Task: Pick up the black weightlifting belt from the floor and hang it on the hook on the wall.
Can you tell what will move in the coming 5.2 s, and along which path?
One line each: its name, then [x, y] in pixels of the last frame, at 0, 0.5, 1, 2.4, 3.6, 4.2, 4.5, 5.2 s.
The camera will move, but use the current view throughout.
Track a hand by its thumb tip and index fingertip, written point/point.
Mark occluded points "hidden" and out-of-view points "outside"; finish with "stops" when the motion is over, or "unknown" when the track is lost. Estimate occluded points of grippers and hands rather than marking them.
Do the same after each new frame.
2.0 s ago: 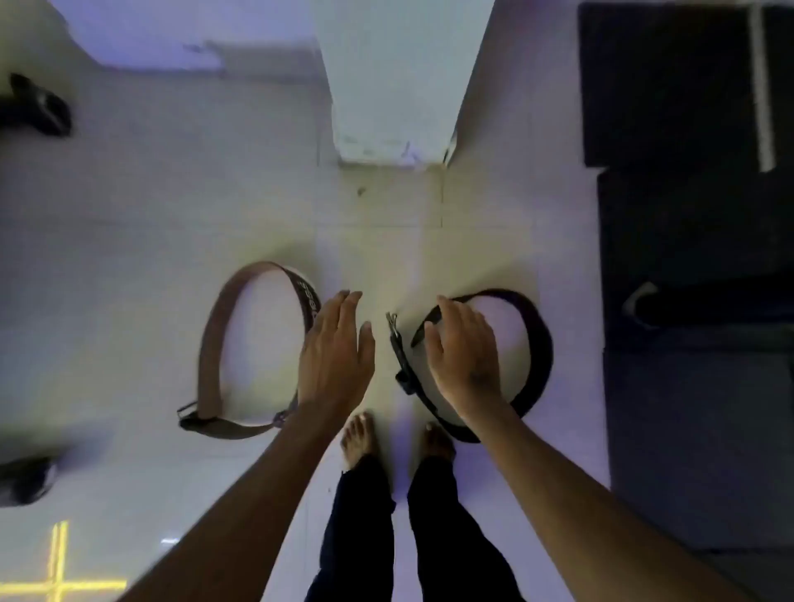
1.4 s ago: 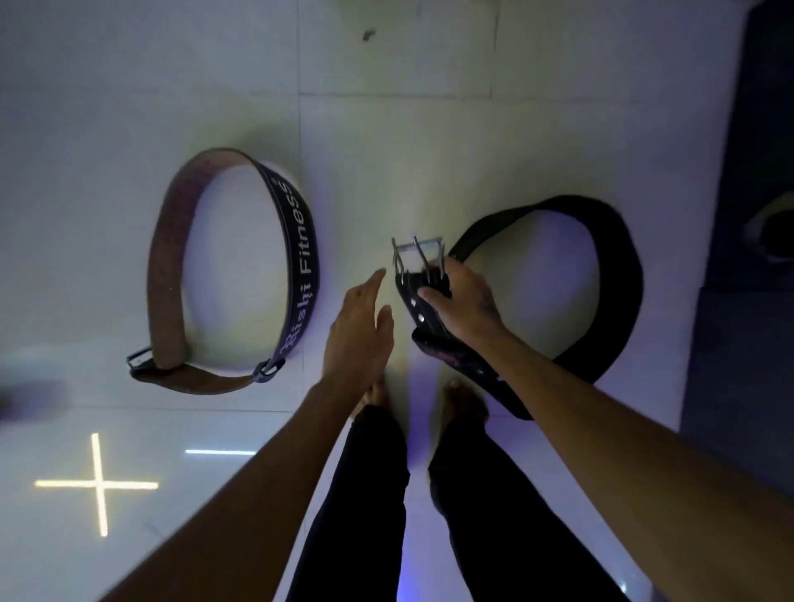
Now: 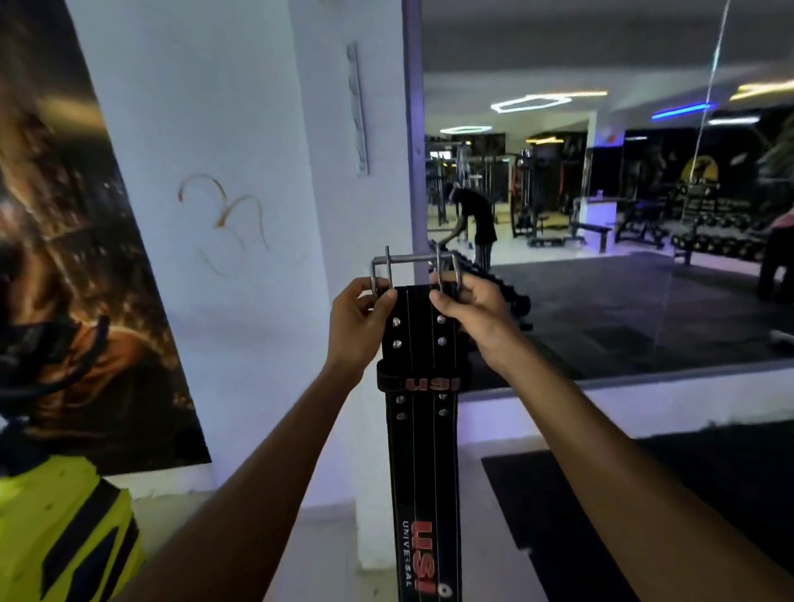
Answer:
black USI weightlifting belt: [426, 521] [398, 405] [379, 366] [380, 382] [398, 386] [419, 416] [431, 391] [379, 293]
left hand: [390, 293]/[390, 289] [350, 146]/[351, 146] [332, 100]/[334, 100] [333, 145]/[333, 147] [384, 371]/[386, 365] [356, 257]/[341, 238] [380, 206]/[353, 171] [350, 173]/[346, 166]
right hand: [432, 299]/[431, 286] [406, 175]/[405, 172] [383, 309]/[397, 307] [384, 152]/[395, 147] [408, 161]/[413, 156] [421, 205]/[444, 197] [420, 210]/[433, 192] [379, 163]/[380, 160]

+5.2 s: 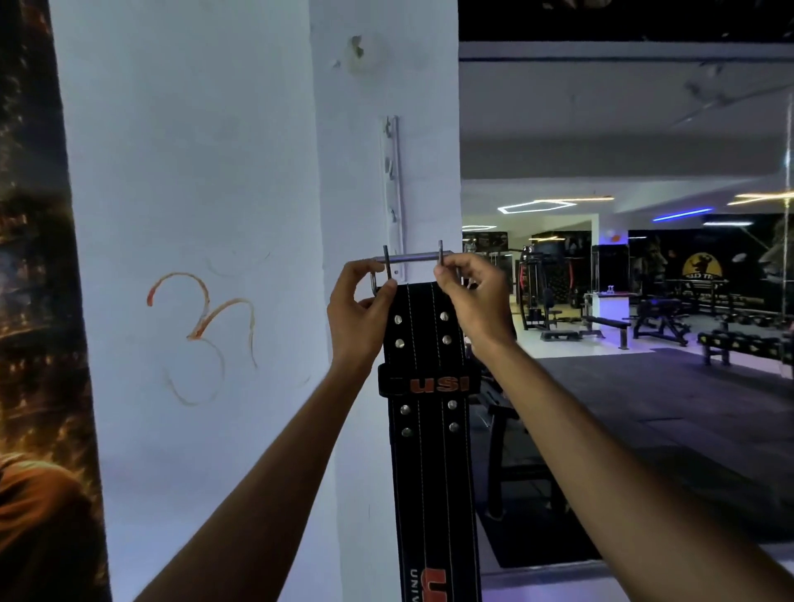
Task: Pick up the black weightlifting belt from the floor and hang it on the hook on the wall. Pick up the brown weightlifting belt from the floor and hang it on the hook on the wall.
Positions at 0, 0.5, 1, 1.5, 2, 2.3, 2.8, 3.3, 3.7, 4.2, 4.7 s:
black USI weightlifting belt: [435, 509] [409, 381] [415, 387] [412, 393] [382, 408] stops
left hand: [389, 285]/[382, 274] [379, 258]/[375, 254] [385, 276]/[377, 264] [385, 277]/[375, 272] [350, 394]/[346, 388] outside outside unknown
right hand: [438, 270]/[439, 266] [412, 250]/[417, 243] [415, 267]/[425, 253] [413, 271]/[426, 253] [407, 384]/[405, 367] outside outside unknown

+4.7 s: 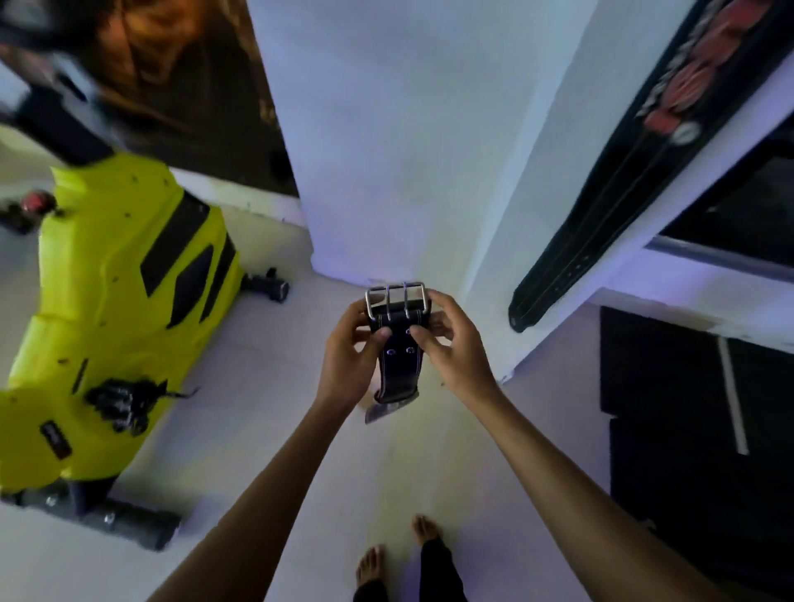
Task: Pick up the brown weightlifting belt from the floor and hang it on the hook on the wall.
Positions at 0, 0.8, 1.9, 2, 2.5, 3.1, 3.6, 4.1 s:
brown Rishi Fitness weightlifting belt: [398, 366] [561, 279] [687, 137] [693, 133] [668, 143] [707, 165] [721, 167] [710, 179]

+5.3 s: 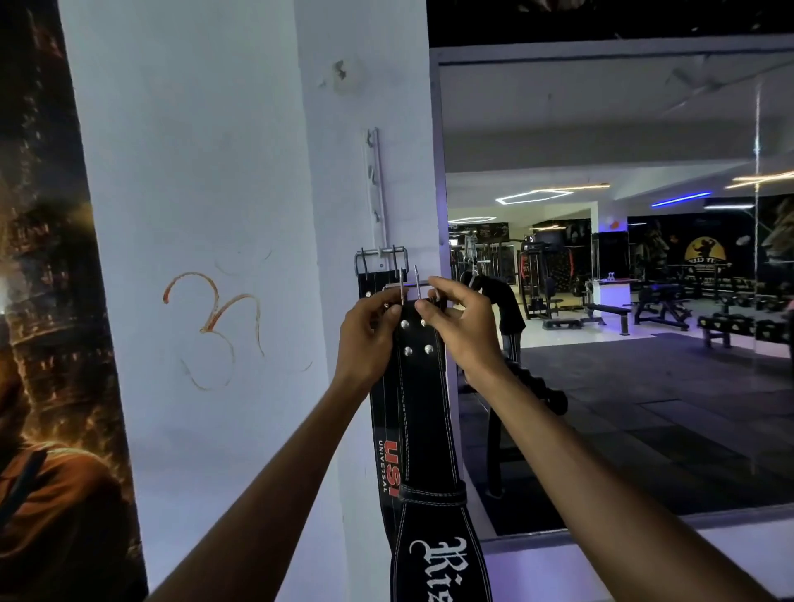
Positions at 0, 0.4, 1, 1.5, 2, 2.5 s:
brown Rishi Fitness weightlifting belt: [434, 521] [445, 456] [397, 356] [388, 321] [392, 327] [391, 327]
left hand: [394, 308]/[401, 288] [400, 272]/[407, 252] [368, 188]/[351, 169] [367, 181]/[362, 175] [370, 182]/[371, 184] [366, 186]/[372, 190]
right hand: [419, 302]/[430, 277] [426, 265]/[425, 241] [386, 184]/[388, 171] [378, 172]/[390, 163] [378, 184]/[387, 177] [378, 185]/[389, 175]

